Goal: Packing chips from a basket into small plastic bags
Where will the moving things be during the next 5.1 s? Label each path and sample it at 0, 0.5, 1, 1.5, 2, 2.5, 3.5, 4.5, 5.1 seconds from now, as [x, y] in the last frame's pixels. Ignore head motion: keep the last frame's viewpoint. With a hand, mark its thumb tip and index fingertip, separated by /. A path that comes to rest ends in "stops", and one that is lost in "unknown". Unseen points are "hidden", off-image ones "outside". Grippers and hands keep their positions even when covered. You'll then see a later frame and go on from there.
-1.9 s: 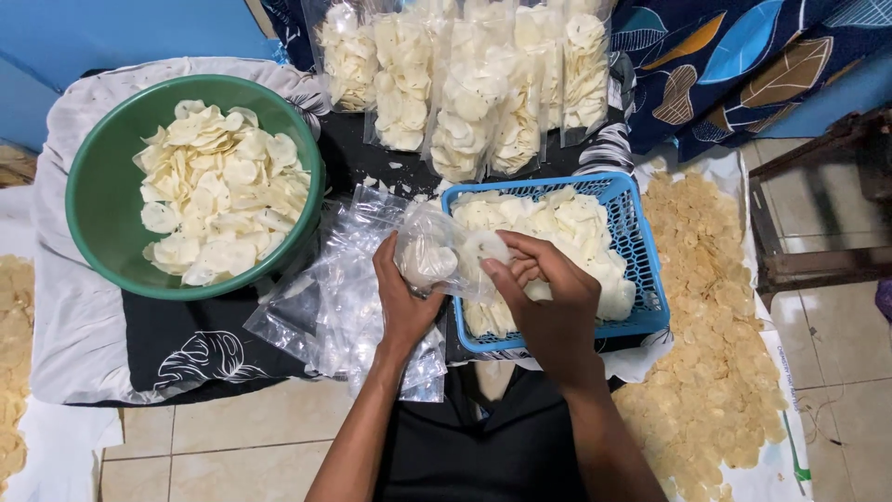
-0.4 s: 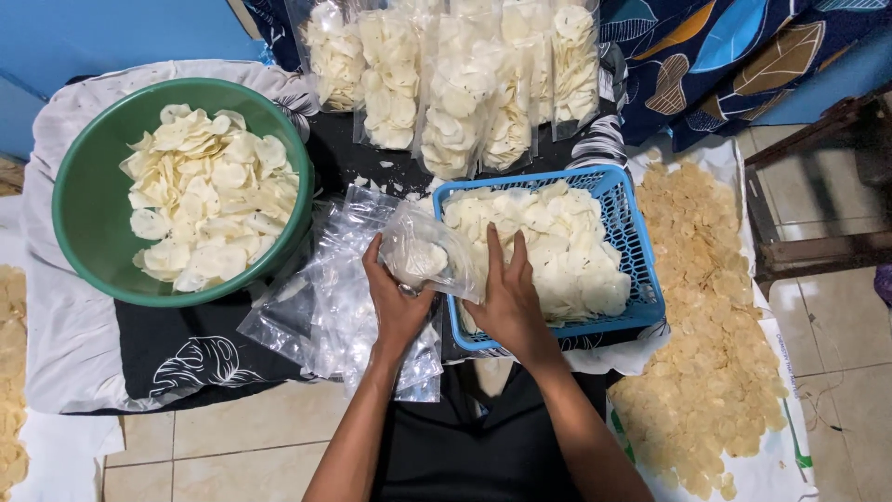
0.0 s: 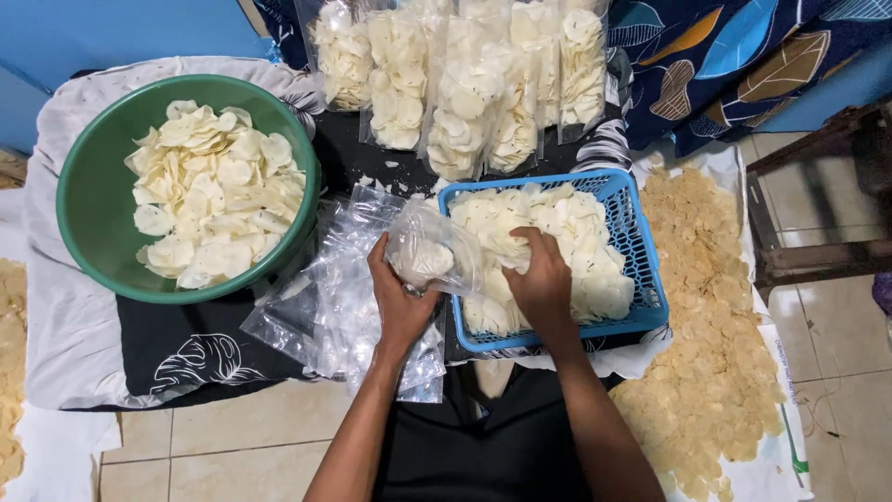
clear plastic bag of chips: [429, 251] [430, 254] [430, 253] [428, 252] [430, 252] [431, 254] [413, 262] [422, 253] [423, 252]
round white chip: hidden hidden hidden hidden [575, 248] [495, 253] hidden hidden hidden
left hand: [441, 279]/[388, 232] [441, 279]/[388, 231] [442, 279]/[388, 233] [442, 279]/[387, 232] [444, 279]/[389, 234] [446, 281]/[393, 236] [435, 275]/[364, 235] [443, 271]/[383, 234] [442, 271]/[385, 233]
right hand: [508, 272]/[513, 238] [577, 267]/[561, 243] [553, 255]/[559, 236] [540, 263]/[548, 239] [560, 249]/[574, 234] [494, 263]/[511, 236] [547, 271]/[555, 250] [535, 263]/[540, 251] [519, 254]/[525, 235]

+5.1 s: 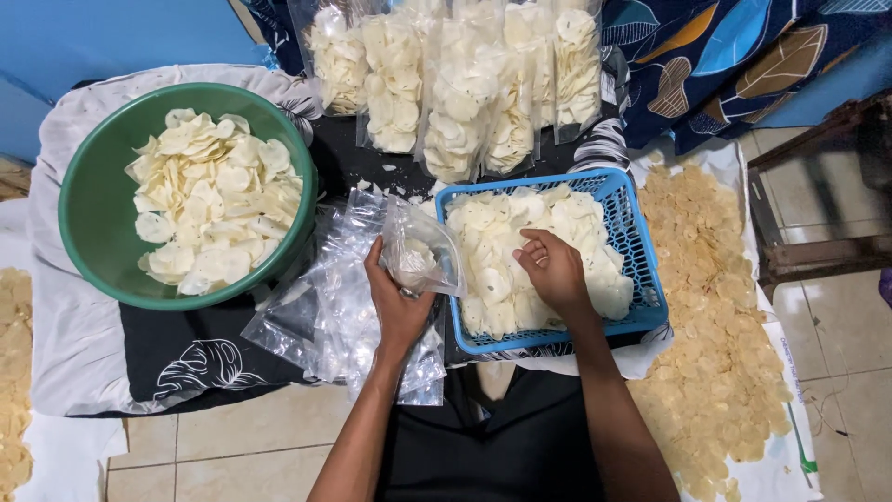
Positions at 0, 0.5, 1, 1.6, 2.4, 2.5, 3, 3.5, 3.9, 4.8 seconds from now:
round white chip: hidden hidden hidden hidden hidden hidden hidden [572, 263] [511, 260] [420, 265]
right hand: [516, 255]/[522, 236] [513, 265]/[519, 247] [543, 251]/[548, 234] [525, 245]/[519, 231] [573, 246]/[573, 224] [581, 246]/[569, 240] [575, 267]/[569, 251] [571, 262]/[578, 265] [519, 263]/[536, 228] [541, 230]/[530, 217]

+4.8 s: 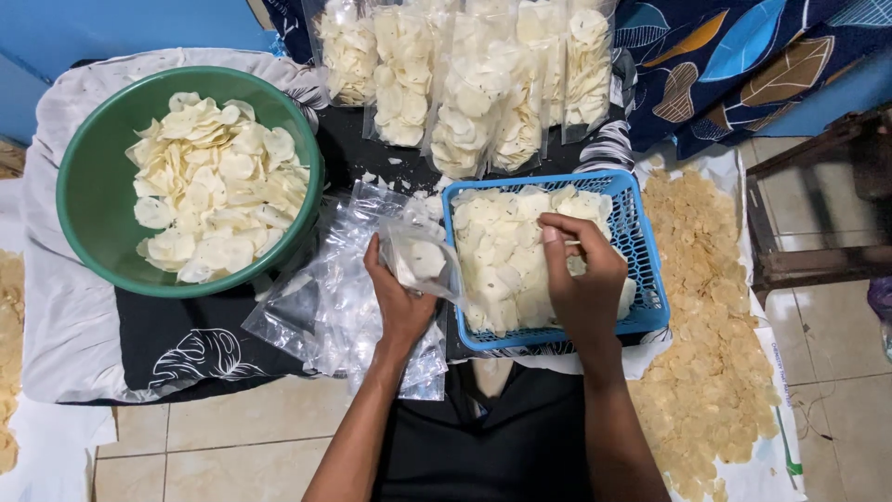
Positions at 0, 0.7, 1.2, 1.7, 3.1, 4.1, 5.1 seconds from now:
round white chip: hidden hidden hidden hidden hidden [510, 274] [469, 252]
right hand: [552, 227]/[542, 214] [527, 253]/[524, 230] [523, 260]/[523, 254] [532, 277]/[527, 249] [482, 243]/[475, 229] [509, 276]/[505, 258] [474, 257]/[477, 229]

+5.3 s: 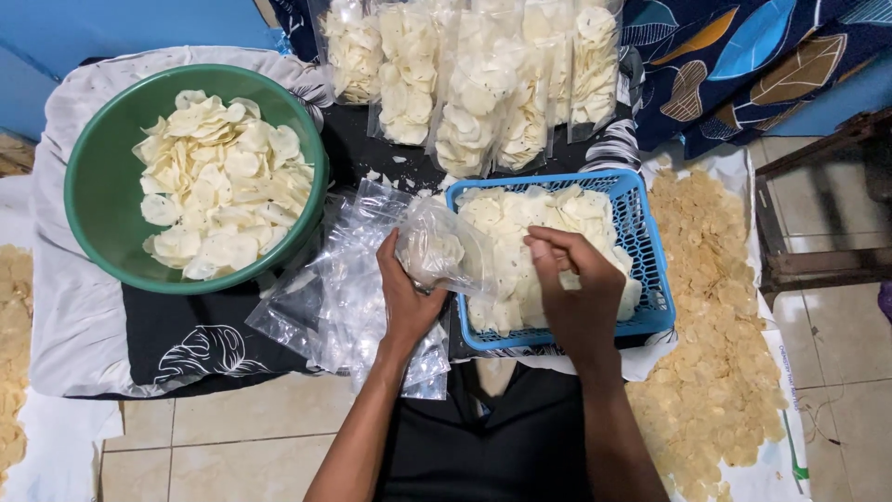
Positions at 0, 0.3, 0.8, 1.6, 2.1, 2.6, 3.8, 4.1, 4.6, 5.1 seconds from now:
round white chip: hidden hidden [573, 260] [485, 261] hidden hidden hidden hidden hidden hidden
right hand: [535, 243]/[529, 231] [536, 290]/[562, 263] [571, 265]/[573, 286] [470, 262]/[492, 259] [578, 245]/[575, 235] [525, 287]/[527, 267] [495, 253]/[498, 243] [470, 229]/[453, 231] [563, 269]/[591, 238] [585, 258]/[585, 236]

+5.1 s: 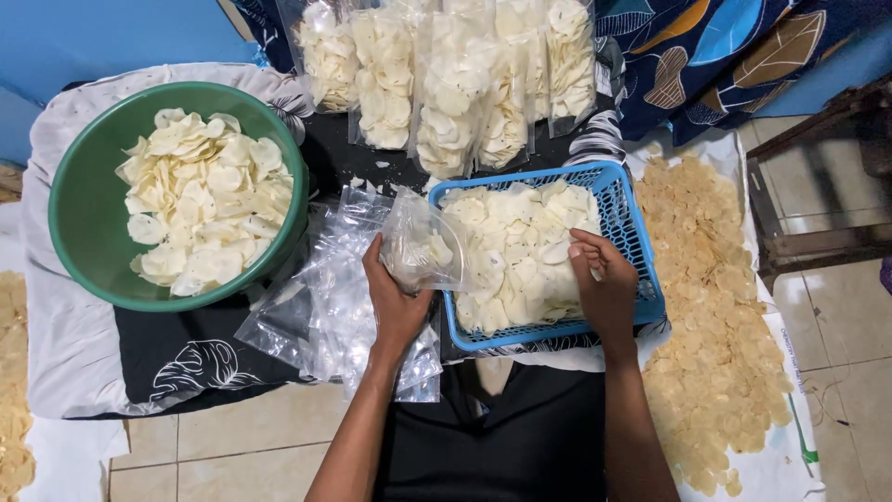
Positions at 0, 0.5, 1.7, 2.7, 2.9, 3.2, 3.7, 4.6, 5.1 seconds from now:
round white chip: [560, 251] [460, 241] hidden hidden hidden hidden hidden hidden hidden
round white chip: hidden hidden hidden [544, 252] [501, 260] [439, 236] hidden hidden hidden
right hand: [573, 251]/[571, 229] [480, 239]/[470, 233] [551, 245]/[549, 237] [559, 254]/[558, 241] [520, 260]/[528, 253] [451, 222]/[447, 218] [547, 257]/[550, 241] [523, 262]/[525, 251] [483, 252]/[466, 235]

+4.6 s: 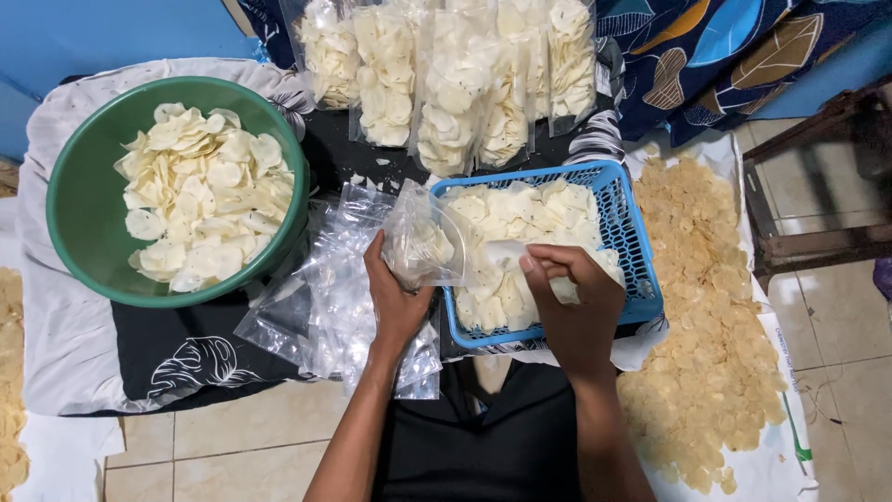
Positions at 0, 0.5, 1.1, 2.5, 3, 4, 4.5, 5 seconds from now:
right hand: [526, 259]/[528, 248] [487, 248]/[470, 232] [538, 302]/[558, 275] [557, 260]/[544, 241] [533, 258]/[532, 243] [502, 267]/[523, 226] [527, 264]/[545, 231] [539, 253]/[534, 242]

